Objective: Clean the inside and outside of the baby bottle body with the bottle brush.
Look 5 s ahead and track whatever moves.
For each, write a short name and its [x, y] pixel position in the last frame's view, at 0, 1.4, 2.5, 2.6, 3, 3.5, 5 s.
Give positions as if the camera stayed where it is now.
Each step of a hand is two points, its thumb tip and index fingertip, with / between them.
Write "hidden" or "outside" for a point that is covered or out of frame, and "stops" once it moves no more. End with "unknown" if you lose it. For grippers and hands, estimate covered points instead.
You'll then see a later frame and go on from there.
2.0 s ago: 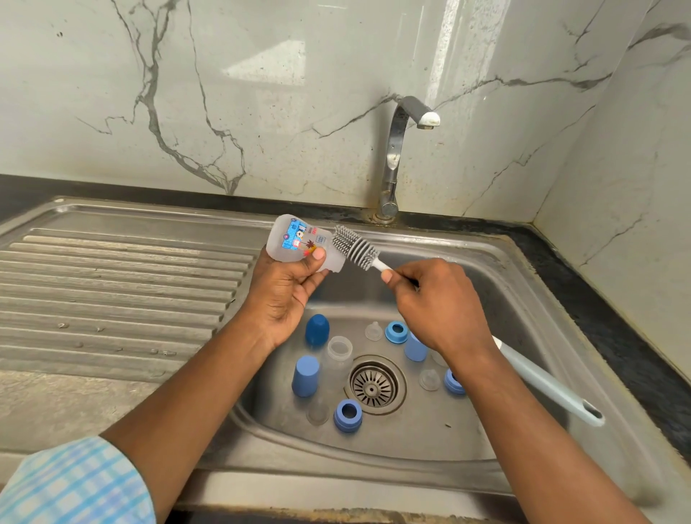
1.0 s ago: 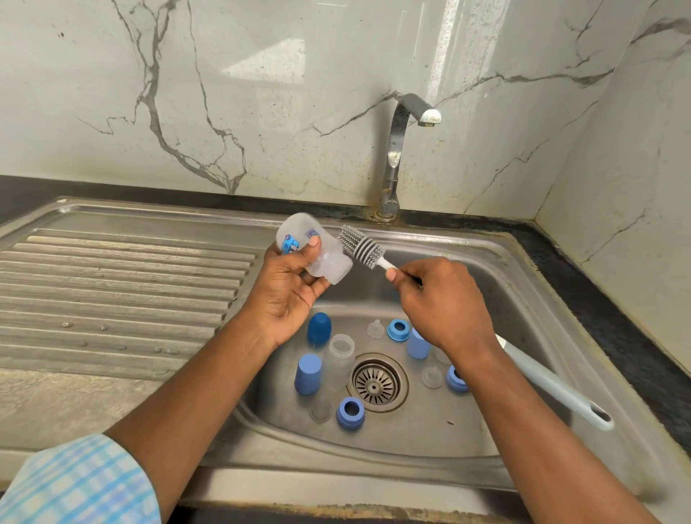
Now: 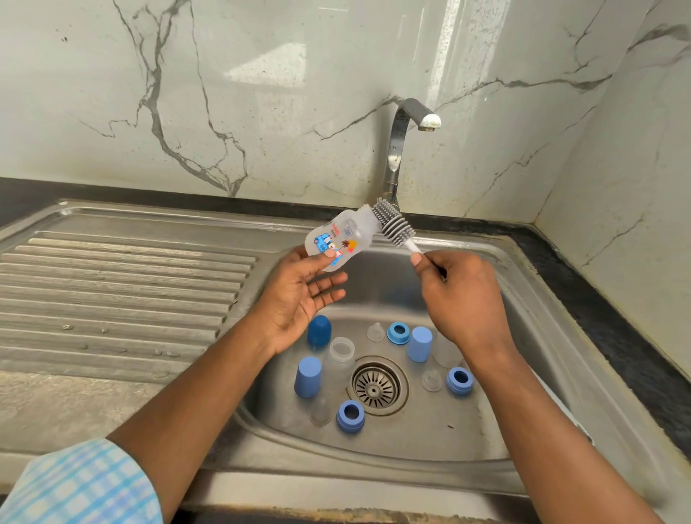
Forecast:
baby bottle with cartoon print: [341, 238] [338, 239] [350, 253] [342, 247] [334, 244] [333, 242] [340, 248]
long-handled bottle brush: [416, 251] [372, 273] [407, 255] [390, 267] [374, 275] [378, 272] [381, 275]
left hand: [333, 256]/[332, 246] [352, 269]/[321, 243] [339, 246]/[351, 259] [332, 243]/[343, 256] [317, 237]/[338, 253] [316, 235]/[337, 251] [317, 237]/[344, 259]
right hand: [416, 252]/[430, 292] [370, 276]/[379, 300] [407, 255]/[422, 290] [389, 268]/[405, 301] [371, 279]/[384, 305] [375, 273]/[387, 297] [380, 277]/[394, 306]

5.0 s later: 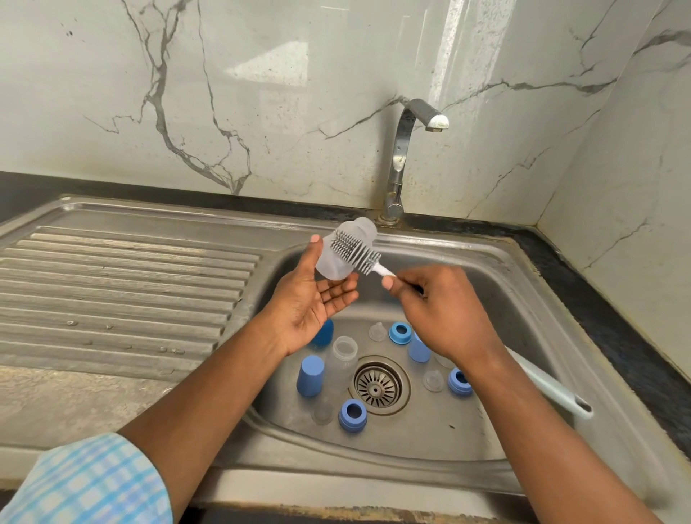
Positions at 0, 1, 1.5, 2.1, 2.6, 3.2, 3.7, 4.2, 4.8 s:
baby bottle with cartoon print: [345, 247] [342, 246] [356, 254] [332, 247] [334, 250] [350, 269] [347, 271] [352, 273] [331, 260]
long-handled bottle brush: [388, 274] [391, 268] [405, 261] [386, 277] [385, 271] [407, 276] [392, 271] [405, 269] [393, 276]
left hand: [323, 236]/[349, 258] [318, 247]/[354, 264] [334, 238]/[370, 270] [306, 235]/[350, 255] [311, 241]/[352, 262] [371, 291]/[353, 253] [367, 291]/[343, 258] [368, 294]/[345, 245] [360, 278]/[339, 247]
right hand: [386, 276]/[400, 306] [388, 269]/[405, 301] [401, 262]/[420, 298] [384, 280]/[407, 310] [383, 274]/[400, 305] [406, 276]/[415, 301] [391, 274]/[400, 301] [404, 269]/[414, 299] [391, 277]/[403, 305]

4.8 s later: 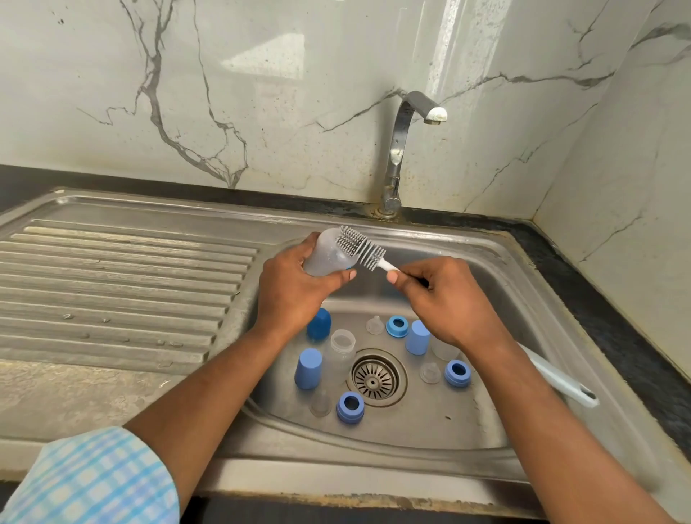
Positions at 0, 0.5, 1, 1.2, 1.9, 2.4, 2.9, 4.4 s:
baby bottle with cartoon print: [329, 253] [354, 251] [337, 243] [340, 248] [347, 251] [420, 255] [378, 262] [333, 260]
long-handled bottle brush: [391, 269] [407, 259] [395, 263] [394, 256] [405, 259] [408, 259] [393, 268] [415, 268]
left hand: [359, 271]/[337, 240] [360, 278]/[338, 228] [354, 258]/[335, 228] [351, 255]/[337, 234] [362, 261]/[344, 227] [369, 272]/[347, 229] [367, 275]/[345, 239] [331, 256]/[311, 231]
right hand: [389, 270]/[400, 298] [407, 259]/[417, 289] [394, 263]/[402, 288] [395, 258]/[410, 292] [404, 258]/[410, 288] [407, 258]/[422, 293] [393, 267]/[400, 293] [413, 267]/[424, 297]

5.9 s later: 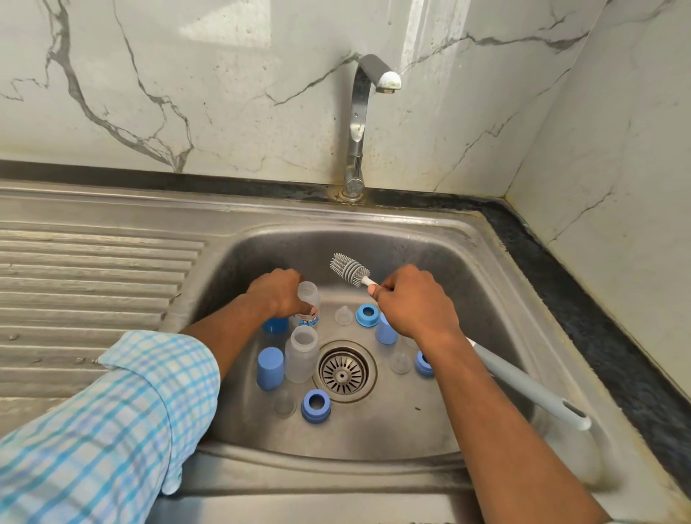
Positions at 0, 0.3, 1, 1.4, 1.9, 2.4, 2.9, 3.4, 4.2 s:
plain translucent baby bottle: [301, 353] [301, 353] [303, 352] [302, 323] [293, 298] [323, 274] [285, 252] [288, 249] [282, 248]
long-handled bottle brush: [373, 284] [380, 285] [381, 291] [370, 300] [374, 301] [358, 284] [360, 284] [352, 280] [339, 286]
left hand: [313, 312]/[300, 293] [325, 288]/[304, 259] [304, 372]/[296, 334] [311, 344]/[300, 315] [305, 315]/[308, 267] [325, 298]/[338, 245] [304, 282]/[252, 211] [296, 248]/[282, 231] [283, 251]/[279, 220]
right hand: [370, 283]/[382, 304] [380, 285]/[390, 303] [381, 300]/[386, 301] [382, 316]/[361, 297] [378, 310]/[377, 305] [349, 286]/[354, 289] [365, 291]/[339, 262] [346, 281]/[340, 270] [342, 282]/[336, 301]

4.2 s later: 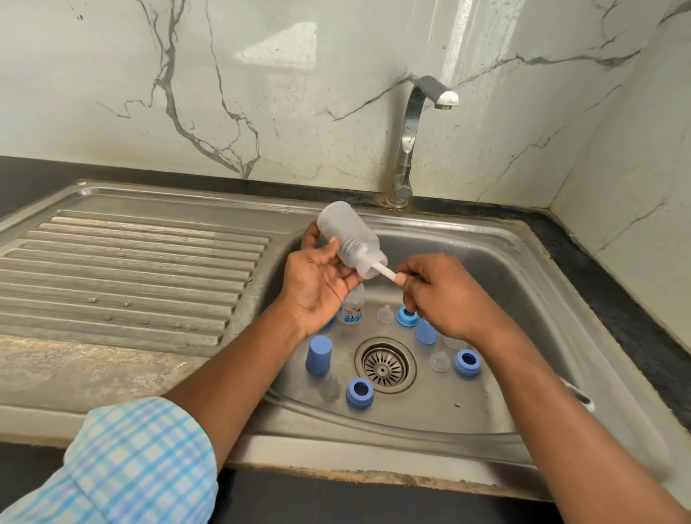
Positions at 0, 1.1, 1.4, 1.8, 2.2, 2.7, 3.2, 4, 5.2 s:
plain translucent baby bottle: [351, 239] [351, 244] [348, 249] [310, 232] [316, 228] [317, 230] [335, 234] [315, 228] [321, 241]
long-handled bottle brush: [394, 277] [396, 268] [386, 278] [391, 282] [407, 278] [405, 266] [391, 271] [396, 269] [408, 271]
left hand: [346, 244]/[342, 218] [353, 244]/[350, 232] [360, 232]/[343, 234] [305, 226]/[307, 221] [307, 218]/[307, 212] [314, 222]/[313, 216] [333, 230]/[332, 213] [310, 220]/[296, 212] [315, 225]/[311, 224]
right hand: [396, 273]/[392, 289] [397, 267]/[410, 287] [387, 277]/[401, 301] [380, 289]/[385, 301] [402, 278]/[402, 282] [404, 264]/[404, 262] [390, 270]/[395, 279] [388, 269]/[389, 267] [400, 273]/[399, 270]

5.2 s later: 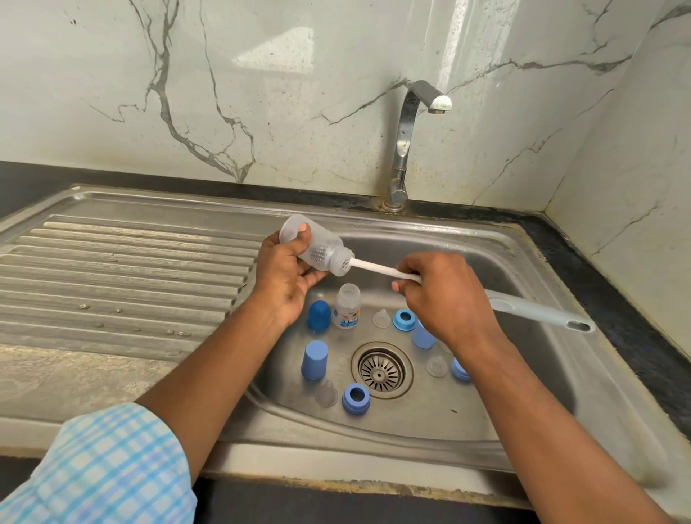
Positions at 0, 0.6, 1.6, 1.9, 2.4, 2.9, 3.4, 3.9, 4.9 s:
plain translucent baby bottle: [316, 245] [328, 239] [330, 246] [344, 250] [303, 239] [318, 240] [341, 263] [331, 249] [320, 240]
long-handled bottle brush: [403, 276] [394, 271] [386, 278] [385, 277] [385, 278] [385, 280] [385, 285] [387, 277] [393, 279]
left hand: [309, 230]/[305, 228] [317, 230]/[321, 223] [313, 232]/[319, 227] [324, 230]/[338, 230] [295, 227]/[297, 223] [306, 228]/[320, 225] [342, 233]/[334, 239] [321, 237]/[325, 233] [318, 235]/[322, 230]
right hand: [395, 277]/[394, 274] [392, 270]/[388, 264] [384, 275]/[392, 292] [389, 273]/[395, 295] [374, 278]/[385, 283] [374, 281]/[389, 297] [375, 286]/[379, 284] [383, 275]/[401, 299] [390, 280]/[393, 297]

